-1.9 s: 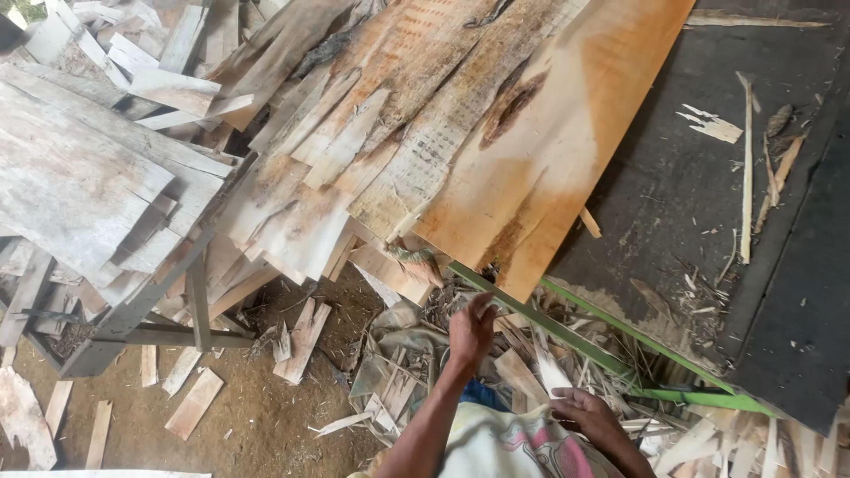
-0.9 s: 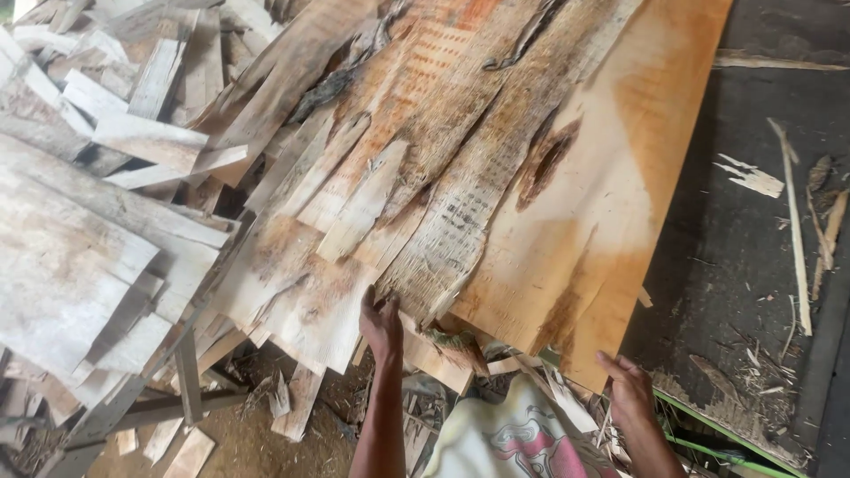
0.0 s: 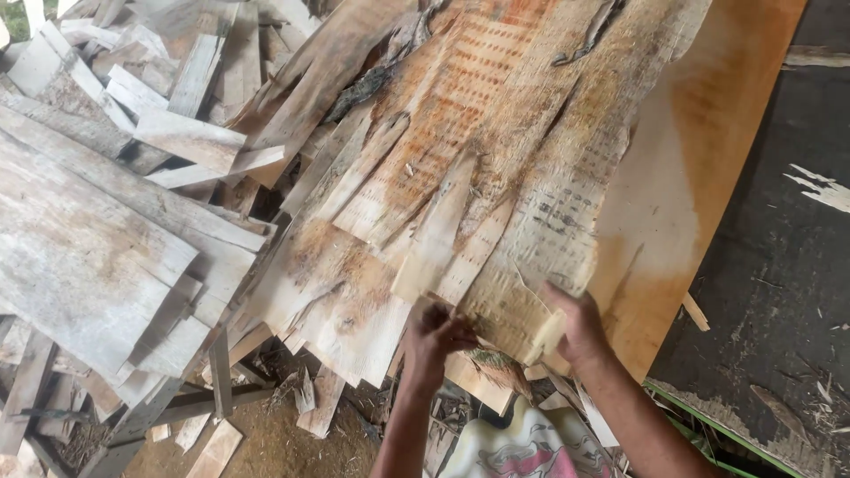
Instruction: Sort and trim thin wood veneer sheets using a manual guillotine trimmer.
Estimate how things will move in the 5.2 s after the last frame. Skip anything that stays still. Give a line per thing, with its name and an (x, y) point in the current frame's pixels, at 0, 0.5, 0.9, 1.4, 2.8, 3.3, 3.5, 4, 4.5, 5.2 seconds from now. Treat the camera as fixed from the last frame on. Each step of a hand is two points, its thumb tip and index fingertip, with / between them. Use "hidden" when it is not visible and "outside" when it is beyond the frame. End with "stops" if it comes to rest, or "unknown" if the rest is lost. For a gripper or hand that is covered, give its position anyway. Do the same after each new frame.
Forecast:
narrow speckled veneer strip: (595, 143) (621, 191) (634, 204) (702, 268) outside outside outside outside outside outside
left hand: (460, 317)/(460, 316) (431, 302)/(396, 273) (450, 310)/(427, 273) (440, 300)/(420, 274) outside/(785, 418) outside outside outside outside outside/(786, 469)
right hand: (551, 281)/(545, 266) (637, 363)/(621, 352) (657, 377)/(700, 387) outside outside outside outside outside outside outside

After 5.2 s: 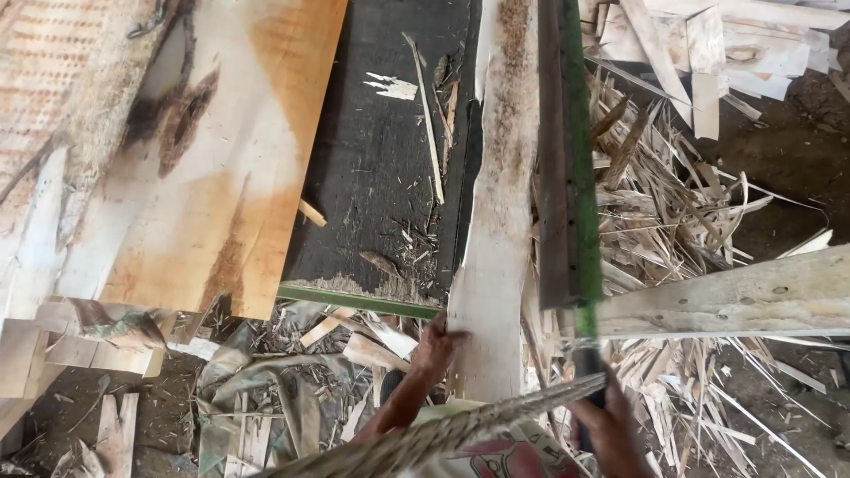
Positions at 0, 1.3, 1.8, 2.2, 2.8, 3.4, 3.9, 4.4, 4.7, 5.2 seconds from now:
narrow speckled veneer strip: (503, 159) (499, 154) (491, 162) (494, 147) (507, 178) (519, 181) (529, 179) (516, 180) (506, 176) (519, 162)
green guillotine blade arm with black handle: (574, 173) (578, 185) (597, 188) (609, 188) (615, 193) (612, 181) (599, 182) (583, 180) (565, 182) (574, 180)
left hand: (462, 331)/(458, 314) (451, 309)/(448, 290) (483, 328)/(455, 279) (440, 282)/(444, 269) (469, 351)/(453, 308) (486, 349)/(473, 311) (502, 342)/(487, 300) (497, 329)/(485, 287) (482, 313)/(471, 277) (499, 278)/(487, 241)
right hand: (568, 392)/(573, 363) (565, 388)/(581, 364) (569, 383)/(586, 366) (568, 388)/(588, 375) (575, 385)/(585, 368) (597, 391)/(600, 368) (576, 379)/(588, 369) (579, 381)/(581, 366) (561, 390)/(579, 369) (567, 382)/(585, 364)

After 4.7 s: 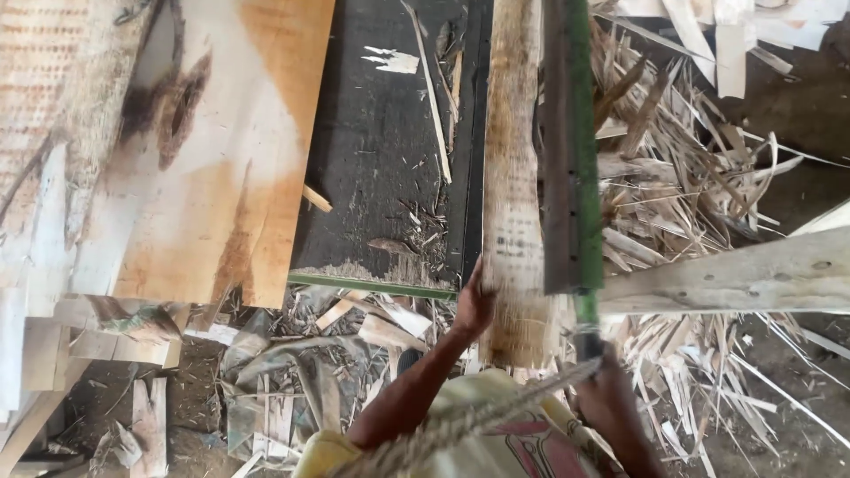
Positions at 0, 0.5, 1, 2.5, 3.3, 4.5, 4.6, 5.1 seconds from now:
narrow speckled veneer strip: (513, 146) (527, 130) (537, 122) (88, 199) outside stops
forked veneer piece: (100, 80) (100, 80) (100, 80) (100, 80) (100, 80) (117, 64) (117, 74) (161, 83)
left hand: (489, 291)/(478, 254) (508, 254)/(495, 215) (514, 235)/(503, 199) (288, 327)/(277, 307) (9, 361)/(2, 354) (139, 214)/(155, 212) (159, 228)/(173, 226) (210, 283)/(212, 267)
right hand: (569, 371)/(590, 349) (577, 363)/(597, 344) (565, 342)/(572, 336) unknown

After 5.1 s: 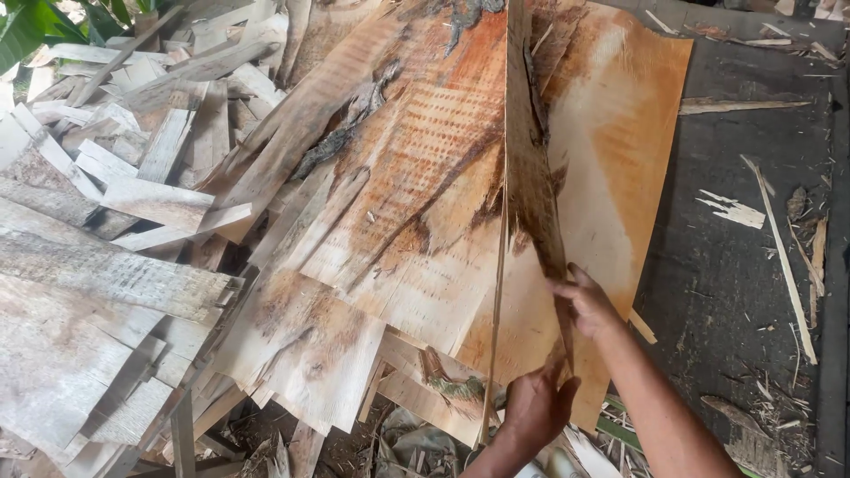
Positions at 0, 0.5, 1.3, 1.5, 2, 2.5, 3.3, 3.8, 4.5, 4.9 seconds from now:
forked veneer piece: (534, 186) (554, 196) (776, 317) (801, 327) outside outside outside outside outside outside
left hand: (569, 378)/(563, 361) (489, 410)/(527, 418) (562, 412)/(567, 403) (600, 443)/(584, 417) outside/(693, 464) (705, 438)/(705, 430) outside/(810, 438) (750, 444)/(739, 431) (746, 421)/(751, 423) (750, 422)/(741, 396)
right hand: (549, 280)/(559, 263) (585, 272)/(627, 250) (701, 433)/(720, 424) (727, 444)/(768, 445) outside outside outside outside outside outside

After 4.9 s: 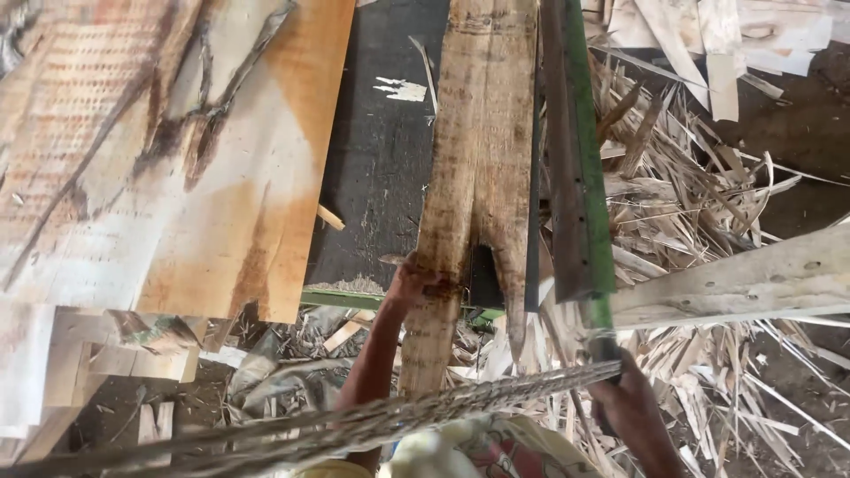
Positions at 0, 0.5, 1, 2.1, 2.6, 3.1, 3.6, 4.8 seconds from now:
forked veneer piece: (483, 166) (470, 183) (456, 177) (468, 134) (481, 130) (491, 162) (503, 174) (503, 156)
green guillotine blade arm with black handle: (582, 166) (604, 182) (615, 172) (606, 175) (604, 178) (603, 164) (602, 166) (584, 173)
left hand: (437, 276)/(434, 257) (413, 301)/(416, 279) (400, 288)/(385, 262) (440, 204)/(441, 201) (423, 211)/(424, 209) (451, 245)/(451, 213) (456, 255)/(449, 225) (460, 226)/(448, 197)
right hand: (583, 374)/(593, 351) (590, 371)/(601, 359) (613, 380)/(618, 358) (589, 379)/(600, 353) (589, 376)/(597, 355) (597, 369)/(610, 342) (601, 371)/(608, 343) (576, 370)/(590, 348)

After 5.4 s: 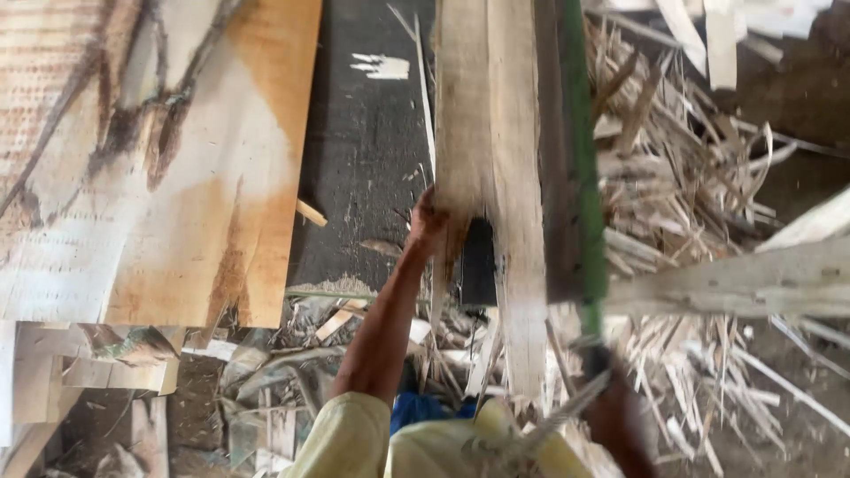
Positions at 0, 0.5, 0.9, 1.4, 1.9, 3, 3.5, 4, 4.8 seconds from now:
forked veneer piece: (486, 139) (473, 141) (456, 131) (321, 139) (345, 146) (366, 152) (375, 175) (393, 165) (347, 236)
green guillotine blade arm with black handle: (578, 159) (567, 159) (588, 164) (603, 171) (618, 186) stops
left hand: (445, 211)/(431, 182) (442, 181)/(433, 181) (433, 159)/(427, 159) (351, 163)/(342, 157) (351, 170)/(335, 159) (360, 184)/(318, 192) (368, 213)/(369, 208) (367, 157)/(376, 156) (323, 259)/(320, 260)
right hand: (590, 366)/(586, 347) (588, 379)/(584, 359) (581, 376)/(601, 356) (585, 377)/(599, 362) (635, 394)/(612, 360) (519, 402)/(502, 395) (538, 401)/(536, 393) (608, 366)/(595, 368) (641, 411)/(623, 365)

